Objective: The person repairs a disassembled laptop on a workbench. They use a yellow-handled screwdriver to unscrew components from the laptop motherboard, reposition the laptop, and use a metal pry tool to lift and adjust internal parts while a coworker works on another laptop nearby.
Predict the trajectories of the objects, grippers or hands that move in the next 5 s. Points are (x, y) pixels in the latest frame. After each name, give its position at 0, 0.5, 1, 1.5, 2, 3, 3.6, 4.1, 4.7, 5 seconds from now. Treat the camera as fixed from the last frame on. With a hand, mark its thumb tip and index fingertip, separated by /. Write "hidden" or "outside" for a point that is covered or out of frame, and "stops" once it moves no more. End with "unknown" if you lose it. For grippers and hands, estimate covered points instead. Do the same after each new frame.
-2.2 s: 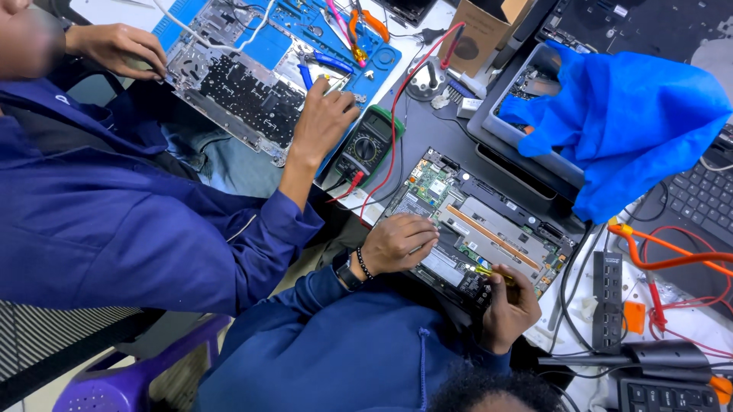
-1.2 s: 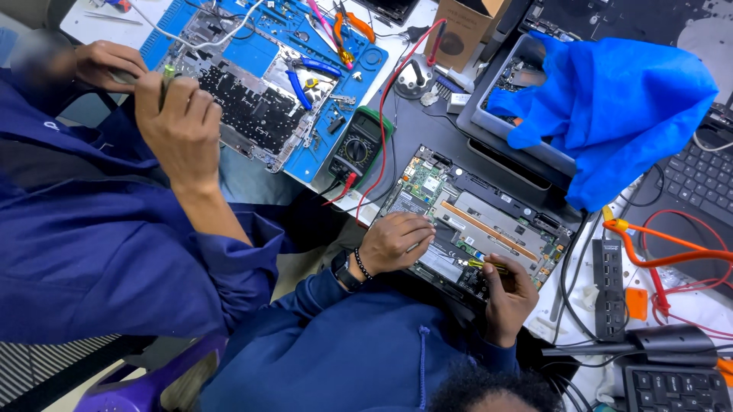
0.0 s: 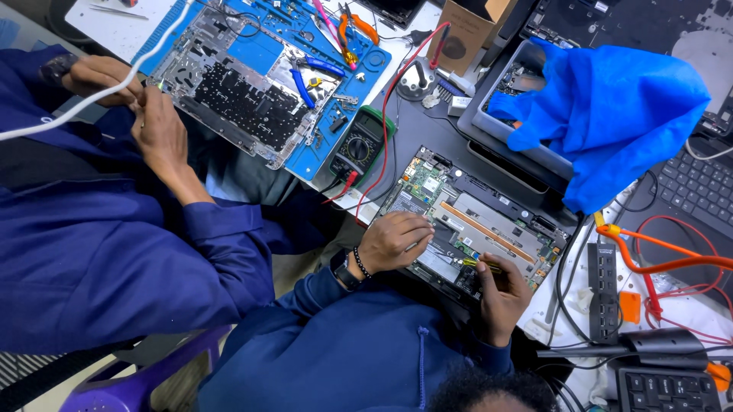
yellow-handled screwdriver: (472, 263) (479, 264) (480, 257) (483, 257) (483, 258) (481, 258) (483, 258) (483, 257) (490, 270) (516, 277)
metal tweezers-like pry tool: hidden hidden hidden hidden hidden hidden hidden hidden (326, 175) (378, 211)
left hand: (433, 237)/(435, 232) (433, 239)/(432, 235) (433, 233)/(433, 229) (435, 233)/(434, 229) (436, 236)/(441, 226) (285, 137)/(303, 143) (263, 84)/(259, 76) (215, 93)/(204, 78) (343, 193)/(350, 189) (391, 229)/(395, 235)
right hand: (482, 263)/(487, 256) (490, 263)/(499, 256) (491, 252)/(498, 245) (494, 252)/(501, 245) (494, 253)/(502, 247) (495, 253)/(502, 247) (493, 254)/(501, 247) (495, 253)/(502, 246) (506, 270)/(510, 264) (525, 285)/(532, 280)

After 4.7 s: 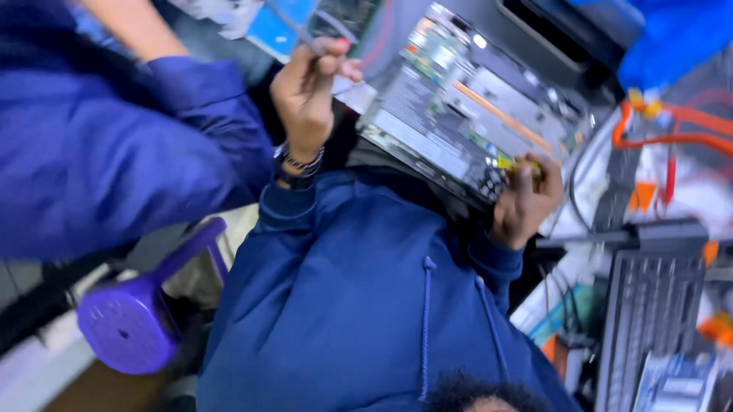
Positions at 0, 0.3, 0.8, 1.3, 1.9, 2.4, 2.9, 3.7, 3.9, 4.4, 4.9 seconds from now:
yellow-handled screwdriver: (506, 165) (540, 171) (506, 170) (549, 133) (540, 107) (527, 103) (531, 108) (519, 100) stops
metal tweezers-like pry tool: (300, 31) (377, 89) (411, 64) (385, 66) (386, 60) (390, 60) (404, 68) (505, 144) (488, 127) (477, 107) (445, 92)
left hand: (328, 61)/(338, 54) (393, 114)/(397, 122) (413, 90)/(424, 92) (390, 93)/(402, 100) (388, 94)/(403, 95) (389, 93)/(403, 93) (399, 104)/(414, 97) (424, 104)/(427, 94) (408, 105)/(413, 100) stops
right hand: (526, 165)/(530, 158) (546, 183)/(554, 176) (505, 184)/(515, 185) (548, 145)/(572, 148) (541, 116)/(552, 116) (540, 108)/(532, 112) (536, 128)/(548, 121) (498, 143)/(508, 150) (484, 129)/(487, 123) (480, 105)/(458, 99) (466, 107)/(433, 95)

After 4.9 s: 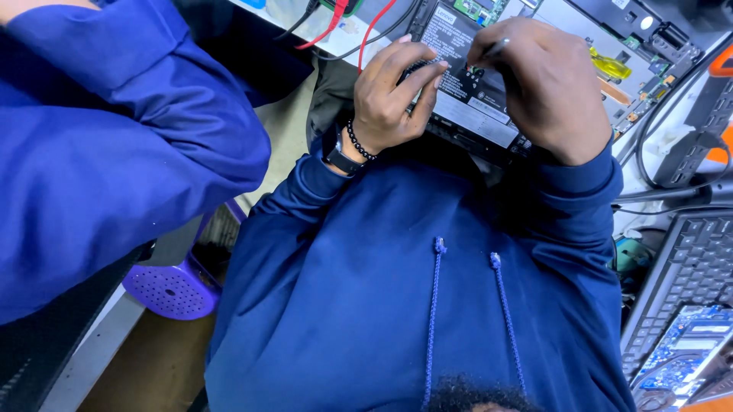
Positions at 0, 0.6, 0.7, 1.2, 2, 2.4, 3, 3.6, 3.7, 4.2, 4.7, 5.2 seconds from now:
metal tweezers-like pry tool: (493, 51) (486, 30) (494, 27) (503, 22) (540, 35) (546, 62) (539, 79) (547, 90) (548, 86) (562, 73) (562, 74) (603, 87)
left hand: (436, 75)/(443, 65) (438, 76)/(444, 66) (437, 76)/(444, 66) (442, 73)/(449, 64) (432, 66)/(439, 49) (438, 59)/(445, 42) (445, 71)/(454, 59) (447, 71)/(456, 59) (447, 72)/(457, 60) (449, 72)/(458, 61) (449, 71)/(457, 61) (460, 75)/(464, 61)
right hand: (522, 68)/(478, 60) (518, 47)/(476, 56) (526, 48)/(484, 52) (531, 45)/(502, 42) (515, 26)/(534, 27) (549, 52)/(567, 56) (525, 75)/(543, 74) (532, 69)/(535, 81) (532, 64)/(539, 75) (542, 56)/(553, 67) (541, 55)/(549, 68) (585, 83)/(587, 76)

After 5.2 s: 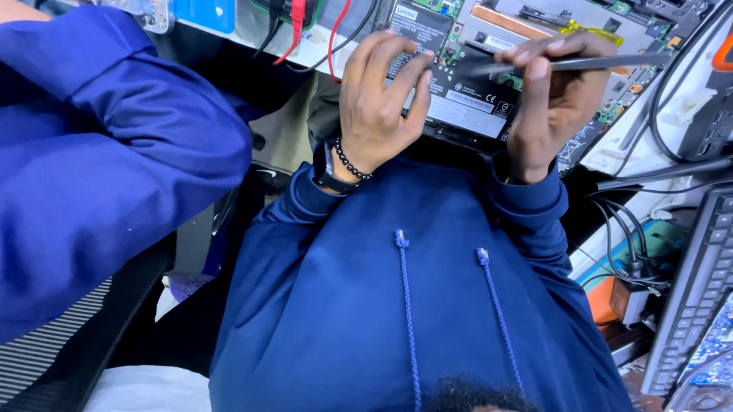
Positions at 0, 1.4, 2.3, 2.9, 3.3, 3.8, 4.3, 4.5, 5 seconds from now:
metal tweezers-like pry tool: (567, 64) (481, 68) (478, 73) (477, 69) (466, 70) (466, 73) (471, 70) (471, 70) (527, 100)
left hand: (425, 69)/(428, 54) (434, 75)/(439, 47) (431, 102)/(437, 56) (426, 87)/(441, 48) (428, 91)/(432, 47) (427, 90)/(433, 42) (428, 77)/(435, 39) (426, 79)/(437, 42) (420, 132)/(412, 45)
right hand: (545, 62)/(551, 54) (467, 77)/(452, 55) (462, 89)/(450, 58) (459, 91)/(450, 54) (458, 85)/(448, 49) (459, 84)/(450, 51) (465, 80)/(451, 52) (463, 82)/(451, 51) (512, 105)/(478, 91)

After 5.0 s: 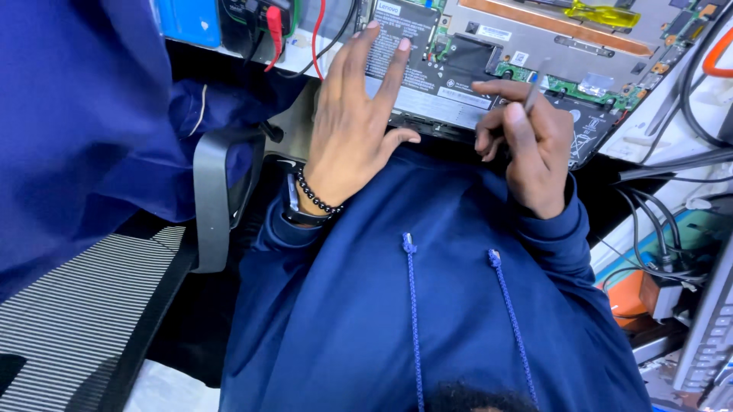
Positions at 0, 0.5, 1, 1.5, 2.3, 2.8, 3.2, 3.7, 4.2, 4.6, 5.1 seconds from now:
metal tweezers-like pry tool: (531, 96) (480, 114) (471, 128) (468, 140) (580, 174) (611, 184) (603, 178) (555, 152) (545, 52) (528, 66) (546, 64)
opened Lenovo laptop: (521, 55) (521, 55) (521, 55) (521, 55) (499, 66) (500, 66) (510, 74) (505, 58) stops
left hand: (424, 128)/(404, 41) (404, 108)/(398, 82) (408, 124)/(394, 116) (398, 120)/(398, 101) (398, 111)/(378, 81) (378, 121)/(353, 74) (393, 128)/(371, 85) (431, 69)/(437, 45) (438, 73)/(435, 37) (430, 71)/(433, 39) (430, 75)/(433, 44)
right hand: (512, 104)/(478, 86) (455, 140)/(488, 106) (467, 137)/(488, 99) (475, 132)/(484, 112) (581, 152)/(602, 149) (580, 161)/(604, 161) (591, 152)/(610, 150) (565, 158)/(531, 126) (514, 52)/(554, 51) (509, 55)/(527, 56) (535, 51)/(569, 51)

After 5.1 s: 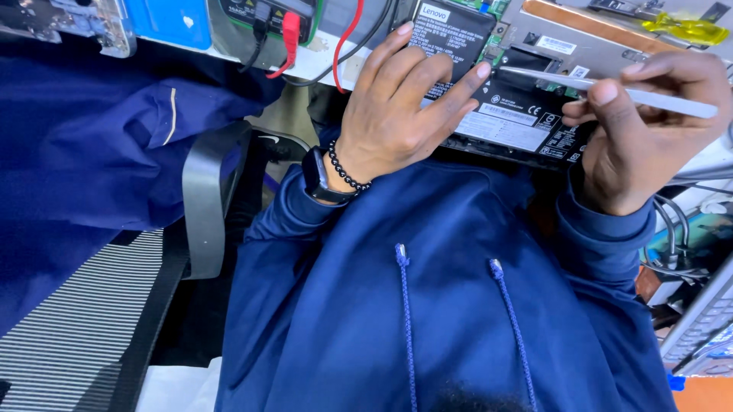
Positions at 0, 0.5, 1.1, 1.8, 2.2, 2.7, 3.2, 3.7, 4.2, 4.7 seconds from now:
metal tweezers-like pry tool: (607, 90) (548, 88) (539, 76) (533, 77) (522, 76) (513, 69) (511, 66) (508, 73) (508, 91) (574, 149)
left hand: (473, 95)/(483, 66) (468, 95)/(479, 68) (464, 95)/(480, 69) (466, 98)/(477, 69) (468, 95)/(478, 65) (469, 91)/(476, 67) (471, 89)/(485, 63) (472, 86)/(485, 61) (453, 102)/(482, 70) (429, 145)/(445, 42)
right hand: (599, 76)/(633, 76) (556, 88)/(581, 95) (572, 73)/(564, 73) (562, 75)/(562, 74) (553, 85)/(553, 84) (536, 64)/(552, 74) (526, 66)/(545, 73) (524, 77)/(535, 80) (528, 98)/(544, 94) (604, 149)/(597, 113)

